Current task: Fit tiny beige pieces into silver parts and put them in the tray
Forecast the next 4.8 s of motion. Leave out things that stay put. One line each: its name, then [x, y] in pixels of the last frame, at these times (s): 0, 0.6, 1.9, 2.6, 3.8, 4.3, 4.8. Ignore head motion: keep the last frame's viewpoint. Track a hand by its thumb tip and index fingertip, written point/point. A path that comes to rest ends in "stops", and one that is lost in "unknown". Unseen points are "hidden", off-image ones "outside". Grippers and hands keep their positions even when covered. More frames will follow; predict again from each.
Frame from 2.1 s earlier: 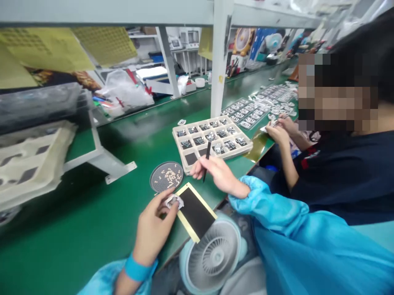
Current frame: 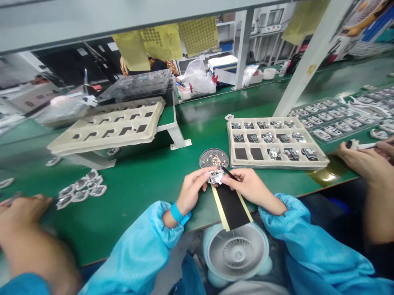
black tweezers: [230, 174] [231, 174] [229, 170] [234, 173] [223, 177] [230, 156] [269, 172]
white plastic housing: [215, 176] [216, 176] [212, 177] [214, 180] [207, 180] [173, 155] hidden
small silver circuit board: [217, 177] [218, 176] [215, 177] [216, 181] [210, 180] [173, 155] hidden
left hand: [209, 172]/[217, 168] [219, 183]/[218, 168] [214, 179]/[217, 171] [219, 182]/[220, 174] [212, 181]/[217, 173] [171, 156]/[172, 151] [161, 143]/[162, 145]
right hand: [220, 180]/[225, 187] [223, 177]/[230, 185] [217, 177]/[219, 173] [218, 181]/[221, 177] [219, 180]/[217, 178] [227, 158]/[224, 157] [262, 168]/[256, 174]

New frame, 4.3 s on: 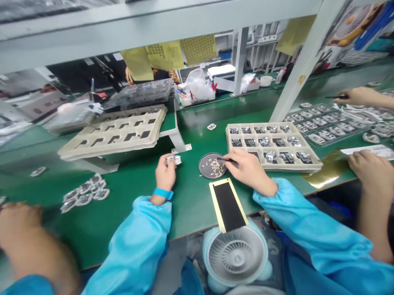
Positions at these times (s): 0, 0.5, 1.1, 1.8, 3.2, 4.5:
black tweezers: [228, 161] [265, 175] [253, 176] [254, 175] [248, 183] [251, 184]
white plastic housing: [174, 160] hidden hidden hidden [129, 160] [129, 160]
small silver circuit board: [174, 160] hidden hidden hidden [129, 160] [129, 160]
white plastic housing: [211, 126] [211, 126] [209, 126] [219, 184] [220, 192] [220, 192]
left hand: [172, 161]/[173, 156] [162, 148]/[164, 150] [211, 130]/[208, 127] [218, 176]/[220, 174] [220, 192]/[227, 186] [220, 190]/[227, 185]
right hand: [226, 162]/[222, 161] [258, 171]/[253, 178] [247, 176]/[256, 185] [242, 178]/[239, 177] [235, 189]/[233, 187] [239, 193]/[239, 192]

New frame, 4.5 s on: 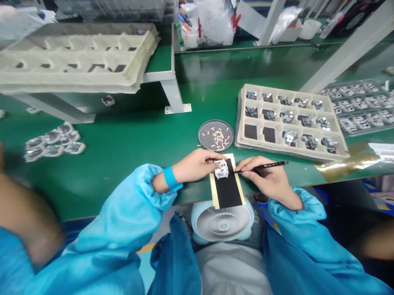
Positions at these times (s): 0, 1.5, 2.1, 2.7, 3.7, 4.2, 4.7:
black tweezers: [262, 166] [256, 161] [258, 164] [255, 171] [305, 126] [264, 168] [252, 167]
white plastic housing: [221, 169] [218, 171] [217, 170] [219, 170] [242, 170] [232, 171] [234, 164]
small silver circuit board: [290, 138] [290, 138] [290, 138] [290, 138] [294, 136] [240, 168] [229, 166]
left hand: [220, 165]/[228, 161] [219, 168]/[228, 163] [219, 167]/[228, 163] [214, 164]/[229, 163] [221, 167]/[227, 155] [230, 159]/[229, 157] [226, 160]/[230, 150]
right hand: [243, 173]/[244, 172] [237, 165]/[236, 163] [237, 166]/[237, 163] [238, 173]/[236, 168] [293, 135]/[296, 134] [247, 172]/[246, 161] [237, 169]/[237, 174]

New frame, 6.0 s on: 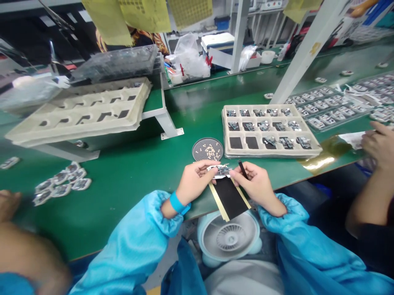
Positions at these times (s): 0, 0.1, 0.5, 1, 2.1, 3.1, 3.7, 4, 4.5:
black tweezers: [243, 170] [243, 169] [248, 167] [236, 170] [244, 170] [243, 165] stops
left hand: [219, 169]/[219, 164] [219, 169]/[219, 164] [221, 170]/[219, 165] [214, 163]/[221, 162] [222, 173]/[222, 171] [221, 177]/[222, 157] [224, 178]/[225, 160] [225, 176]/[225, 160] [225, 175]/[224, 160]
right hand: [229, 173]/[235, 176] [229, 171]/[234, 174] [234, 172]/[238, 177] [222, 173]/[225, 177] [229, 179]/[233, 178] [229, 172]/[232, 175] [230, 171]/[232, 175] [229, 170]/[233, 174] [227, 171]/[232, 166]

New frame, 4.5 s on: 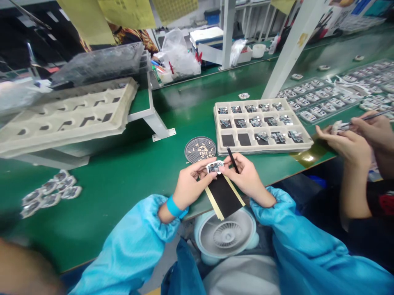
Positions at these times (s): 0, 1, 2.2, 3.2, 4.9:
black tweezers: [233, 161] [227, 163] [220, 169] [235, 169] [247, 156]
white plastic housing: [215, 168] [216, 167] [206, 169] [129, 137] [121, 138]
small silver circuit board: [215, 169] [216, 167] [206, 170] [129, 137] [120, 137]
left hand: [217, 174]/[216, 159] [217, 171]/[216, 169] [209, 171]/[213, 165] [138, 139]/[136, 136] unknown
right hand: [219, 170]/[224, 164] [218, 170]/[219, 168] [218, 171]/[211, 168] [229, 171]/[225, 169] [240, 162]/[243, 169]

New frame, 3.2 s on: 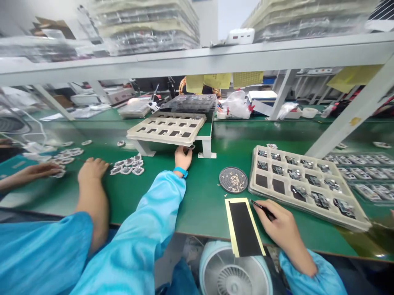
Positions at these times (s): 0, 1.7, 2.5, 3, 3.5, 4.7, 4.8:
black tweezers: [265, 210] [280, 202] [254, 192] [251, 191] [255, 193] [252, 201] [254, 201]
white plastic housing: hidden hidden [225, 194] [225, 203] stops
right hand: [258, 208]/[254, 205] [272, 204]/[272, 213] [242, 197]/[242, 195] [238, 194]/[239, 193] [244, 195]/[246, 194] [239, 204]/[236, 200] [240, 205]/[236, 200]

